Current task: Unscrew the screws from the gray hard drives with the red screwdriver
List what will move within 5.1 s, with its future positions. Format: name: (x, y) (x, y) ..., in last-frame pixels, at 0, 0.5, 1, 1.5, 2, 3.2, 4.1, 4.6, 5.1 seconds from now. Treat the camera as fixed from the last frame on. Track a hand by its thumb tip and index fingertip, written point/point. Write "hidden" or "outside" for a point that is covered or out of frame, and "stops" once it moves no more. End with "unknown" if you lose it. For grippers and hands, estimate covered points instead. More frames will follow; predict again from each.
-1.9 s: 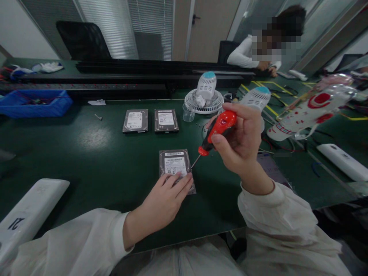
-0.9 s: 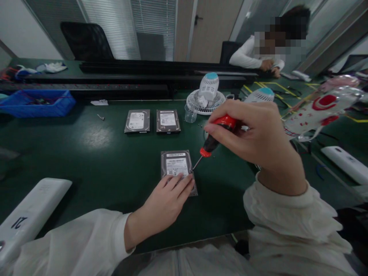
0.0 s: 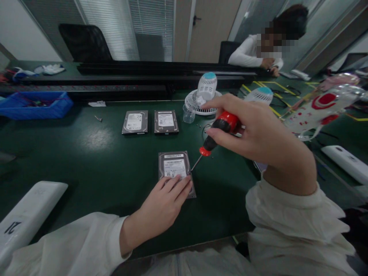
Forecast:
red and black screwdriver: (212, 141) (213, 142) (209, 141) (206, 137) (208, 135) (205, 136) (204, 136) (205, 139) (206, 141)
right hand: (209, 132)/(203, 111) (210, 133)/(205, 113) (202, 133)/(202, 114) (207, 128)/(200, 114) (214, 124)/(200, 105) (207, 129)/(197, 109) (207, 130)/(195, 106) (204, 126)/(196, 108) (200, 129)/(198, 113)

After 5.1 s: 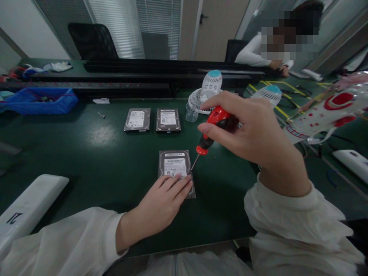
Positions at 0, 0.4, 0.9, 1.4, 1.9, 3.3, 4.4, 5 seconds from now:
red and black screwdriver: (208, 139) (207, 139) (209, 137) (209, 137) (209, 139) (210, 143) (207, 144) (215, 142)
right hand: (202, 126)/(200, 110) (201, 127)/(199, 110) (207, 123)/(201, 110) (211, 123)/(199, 108) (215, 121)/(199, 108) (205, 125)/(202, 115) (203, 123)/(196, 116) (219, 129)/(204, 114)

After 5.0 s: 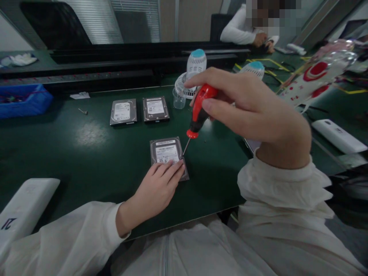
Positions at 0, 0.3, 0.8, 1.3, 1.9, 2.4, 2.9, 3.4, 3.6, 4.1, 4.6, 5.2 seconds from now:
red and black screwdriver: (198, 120) (200, 126) (189, 124) (193, 106) (183, 121) (188, 122) (190, 125) (188, 125) (189, 127) (191, 129) stops
right hand: (199, 105)/(184, 93) (194, 110)/(200, 105) (177, 105)/(177, 97) (179, 91)/(185, 91) (182, 118)/(167, 87) (193, 112)/(185, 84) (187, 114)/(185, 82) (196, 107)/(185, 76) (188, 114)/(186, 84) (186, 118)/(192, 85) (185, 122)/(191, 89) (178, 124)/(189, 93)

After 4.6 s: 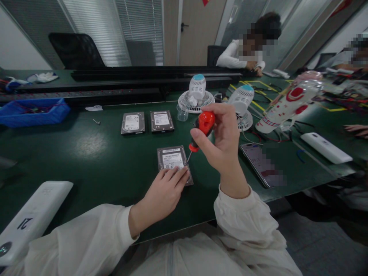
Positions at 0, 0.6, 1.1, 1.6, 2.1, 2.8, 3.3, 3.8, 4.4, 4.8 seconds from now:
right hand: (194, 132)/(200, 109) (189, 133)/(199, 111) (196, 132)/(195, 102) (190, 137)/(191, 112) (194, 133)/(201, 109) (194, 133)/(195, 108) (192, 134)/(192, 104) (190, 136)/(197, 106) (201, 130)/(200, 111) (204, 131)/(199, 113)

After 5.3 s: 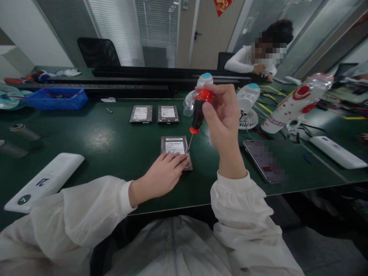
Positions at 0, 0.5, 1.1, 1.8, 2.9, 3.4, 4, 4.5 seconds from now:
red and black screwdriver: (198, 117) (196, 119) (201, 118) (210, 151) (195, 162) stops
right hand: (202, 106)/(204, 90) (198, 108)/(206, 93) (199, 107)/(210, 86) (205, 153)/(217, 156) (211, 157)/(206, 147) (206, 155)/(209, 142) (213, 149)/(208, 150) (213, 149)/(211, 151)

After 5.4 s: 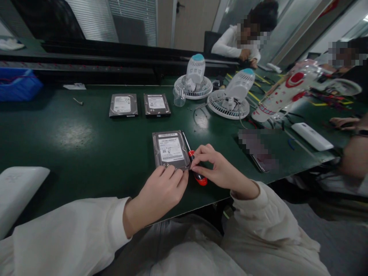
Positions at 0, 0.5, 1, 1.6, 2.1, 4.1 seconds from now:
red and black screwdriver: (193, 156) (193, 156) (193, 156) (193, 156) (206, 158) (254, 128)
right hand: (192, 168)/(192, 170) (190, 168)/(191, 168) (190, 166)/(192, 168) (191, 163)/(194, 168) (199, 176)/(204, 162) (276, 131)/(288, 76)

